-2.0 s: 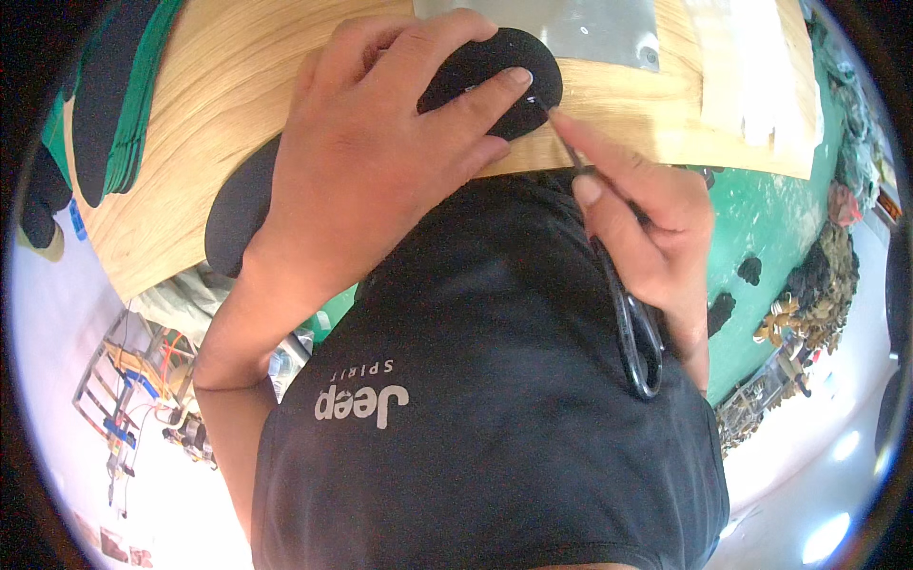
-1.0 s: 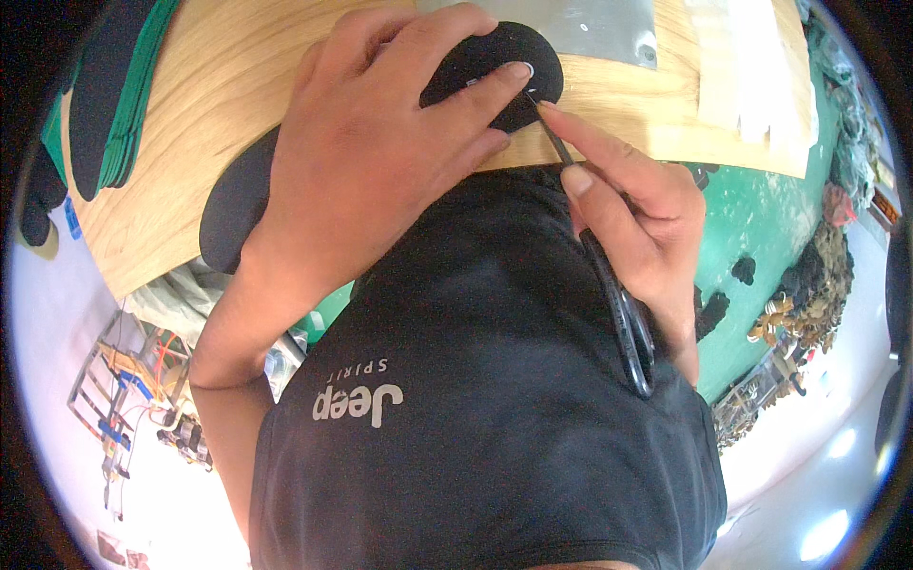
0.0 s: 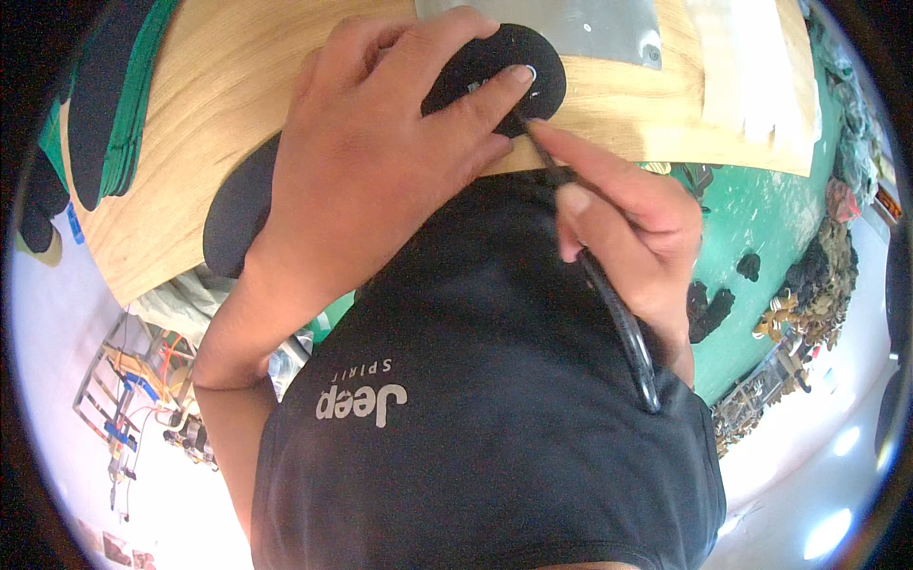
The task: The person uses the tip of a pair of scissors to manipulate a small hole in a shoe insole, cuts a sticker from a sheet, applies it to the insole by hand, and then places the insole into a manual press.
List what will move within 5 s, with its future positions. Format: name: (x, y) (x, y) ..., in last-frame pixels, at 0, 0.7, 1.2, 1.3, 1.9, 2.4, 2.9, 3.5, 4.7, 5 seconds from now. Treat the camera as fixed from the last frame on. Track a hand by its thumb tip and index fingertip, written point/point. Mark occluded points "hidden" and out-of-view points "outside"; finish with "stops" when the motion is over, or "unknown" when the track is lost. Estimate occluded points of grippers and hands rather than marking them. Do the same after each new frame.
black-handled scissors: (593, 265) (605, 249) (594, 248) (613, 252) (592, 258) (629, 252) (590, 262) (591, 255) (610, 259) (593, 255)
left hand: (447, 118)/(502, 69) (484, 135)/(534, 74) (479, 136)/(532, 74) (479, 136)/(533, 74) (480, 139)/(533, 74) (461, 136)/(503, 76) (469, 137)/(520, 77) (464, 126)/(504, 72) (475, 137)/(529, 78) (472, 138)/(529, 74)
right hand: (581, 187)/(547, 127) (593, 174)/(564, 112) (579, 179)/(552, 118) (591, 175)/(570, 115) (582, 194)/(552, 131) (614, 175)/(600, 114) (577, 189)/(551, 125) (576, 183)/(547, 124) (599, 194)/(584, 128) (582, 181)/(554, 113)

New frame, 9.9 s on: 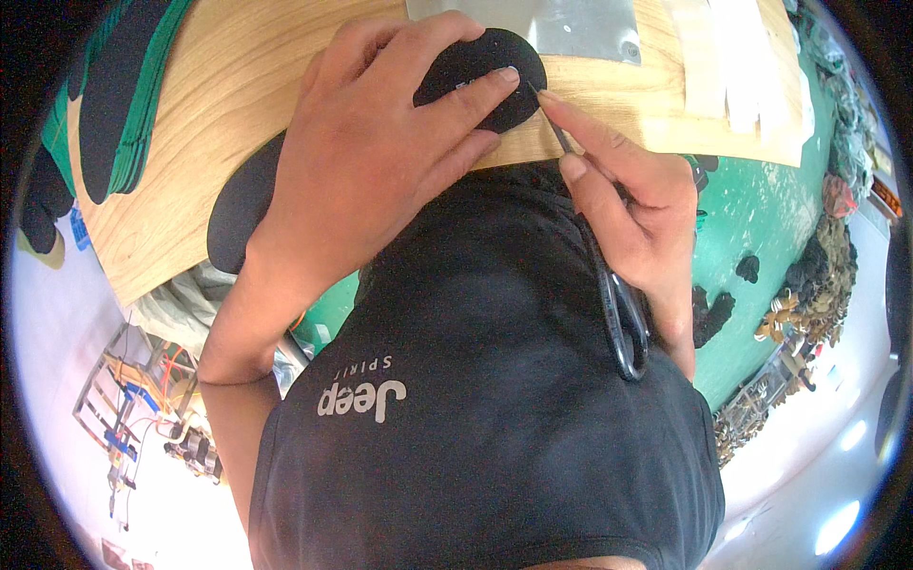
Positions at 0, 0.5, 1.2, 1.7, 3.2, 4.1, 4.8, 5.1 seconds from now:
black-handled scissors: (593, 242) (582, 258) (589, 246) (585, 251) (582, 258) (597, 249) (589, 254) (589, 247)
left hand: (478, 136)/(523, 77) (475, 134)/(523, 73) (469, 138)/(508, 52) (467, 140)/(510, 75) (473, 141)/(514, 76) (471, 136)/(508, 71) (479, 133)/(513, 65) (477, 133)/(516, 64)

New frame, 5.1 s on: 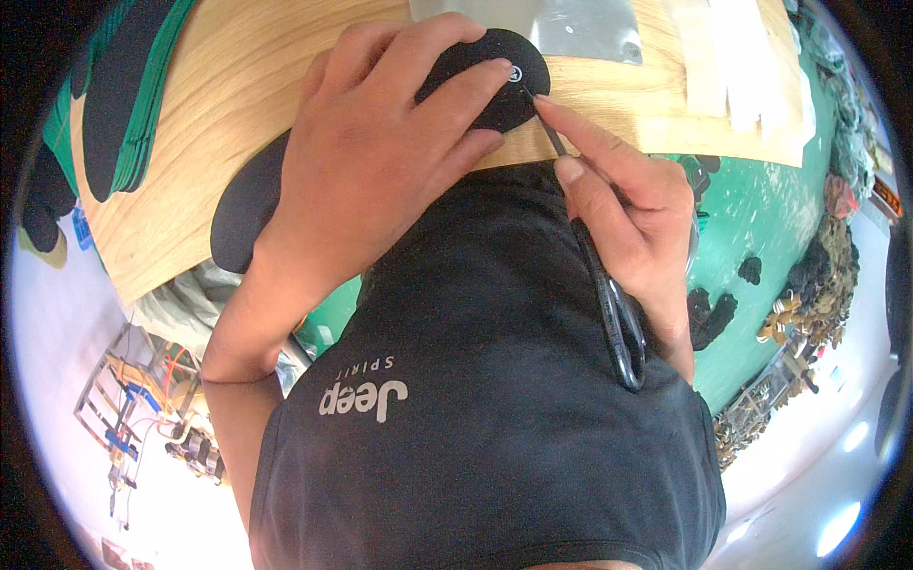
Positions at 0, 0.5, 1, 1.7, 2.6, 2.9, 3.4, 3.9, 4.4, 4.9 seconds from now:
black-handled scissors: (589, 245) (604, 238) (572, 264) (593, 248) (582, 258) stops
black insole with white logo: (455, 64) (452, 59) (457, 63) (472, 64) (459, 54) (463, 47) (476, 57) (468, 55) (483, 107) (480, 109)
left hand: (477, 132)/(515, 63) (461, 137)/(487, 67) (466, 137)/(500, 70) (481, 126)/(528, 80) (472, 125)/(509, 82) (479, 128)/(496, 87) (476, 131)/(497, 91) (482, 130)/(511, 82) (475, 120)/(505, 78) (478, 134)/(498, 84)
right hand: (570, 173)/(541, 112) (592, 156)/(570, 94) (565, 184)/(538, 122) (580, 160)/(559, 101) (566, 165)/(541, 107) (569, 164)/(545, 105) (571, 166)/(546, 105) (568, 166)/(547, 114) (570, 163)/(545, 101) (571, 166)/(545, 104)

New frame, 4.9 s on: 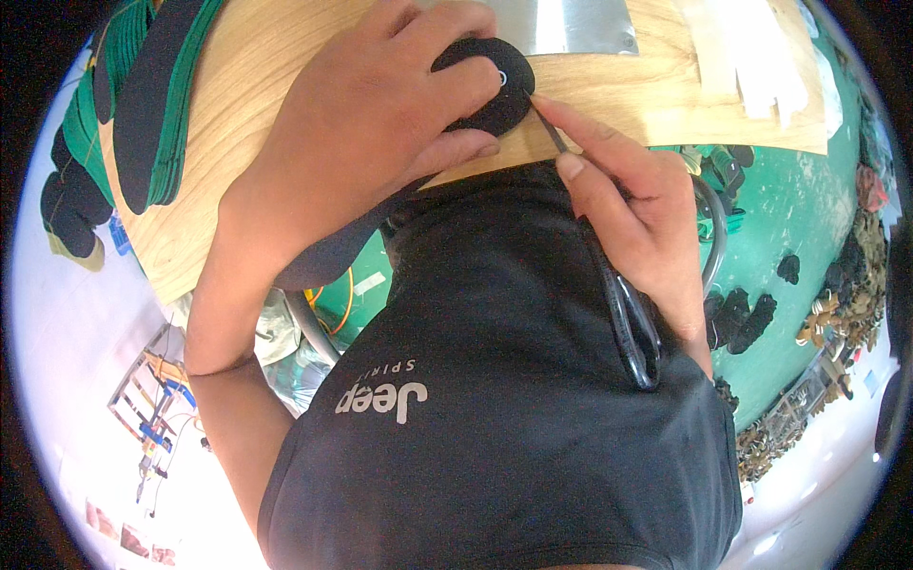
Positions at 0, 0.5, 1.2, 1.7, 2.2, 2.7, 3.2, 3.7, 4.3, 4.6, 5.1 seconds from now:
black-handled scissors: (595, 251) (595, 256) (593, 251) (585, 252) (594, 247) (602, 246) (599, 255) (712, 243) (809, 67) (775, 35) (799, 40)
black insole with white logo: (481, 114) (468, 68) (458, 119) (461, 120) (458, 121) (459, 124) (454, 125) (431, 95) (410, 160) (288, 140) (222, 53)
stack of black and green insoles: (157, 97) (157, 97) (157, 97) (157, 97) (157, 97) (157, 97) (157, 97) (157, 97) (157, 97) (157, 97) (211, 4)
left hand: (482, 138)/(495, 89) (481, 137)/(497, 96) (477, 139)/(493, 71) (475, 136)/(492, 69) (478, 138)/(498, 69) (475, 140)/(492, 68) (458, 141)/(471, 73) (448, 145)/(479, 103) (424, 180)/(391, 99) (320, 163)/(287, 109) (218, 33)/outside
right hand: (577, 163)/(547, 104) (576, 164)/(546, 105) (573, 167)/(538, 109) (563, 169)/(530, 113) (574, 158)/(547, 103) (578, 156)/(551, 99) (574, 156)/(547, 101) (739, 129)/(742, 79) unknown

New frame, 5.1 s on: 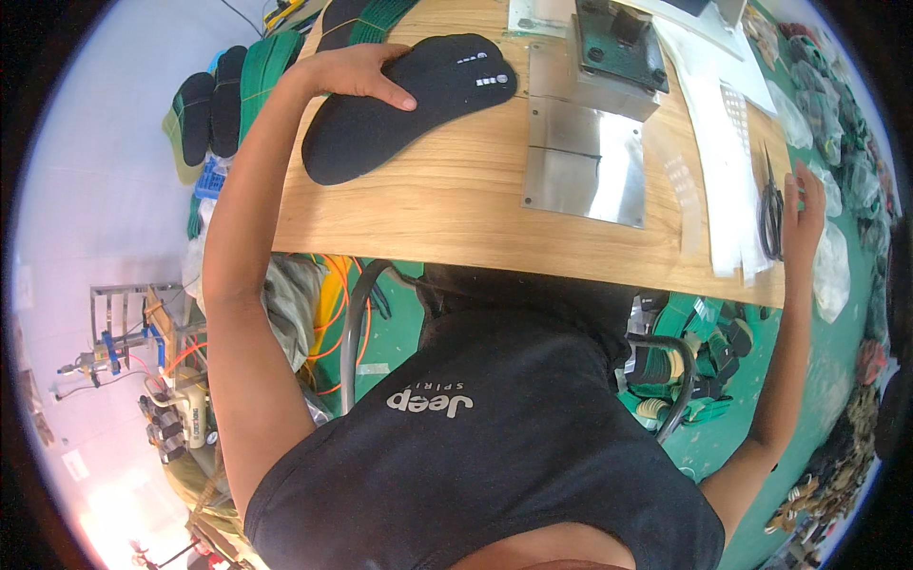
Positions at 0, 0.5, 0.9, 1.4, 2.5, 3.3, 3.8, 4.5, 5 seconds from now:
black insole with white logo: (399, 120) (415, 137) (405, 153) (411, 88) (414, 183) (374, 209) (406, 226) (411, 199) (423, 205)
stack of black and green insoles: (407, 78) (405, 105) (403, 112) (390, 86) (421, 148) (381, 171) (415, 188) (410, 165) (426, 174)
left hand: (410, 107)/(406, 39) (428, 114)/(406, 41) (409, 137)/(394, 46) (395, 107)/(358, 54) (389, 194)/(399, 88) (249, 207)/(238, 110) (360, 247)/(351, 146) (384, 218)/(359, 129) (375, 216)/(343, 149)
right hand: (790, 179)/(794, 163) (627, 242)/(626, 204) (546, 211)/(542, 145) (395, 199)/(431, 155) (462, 179)/(459, 113) (447, 201)/(434, 127) (481, 202)/(473, 129) (470, 194)/(445, 111) (515, 207)/(510, 130)

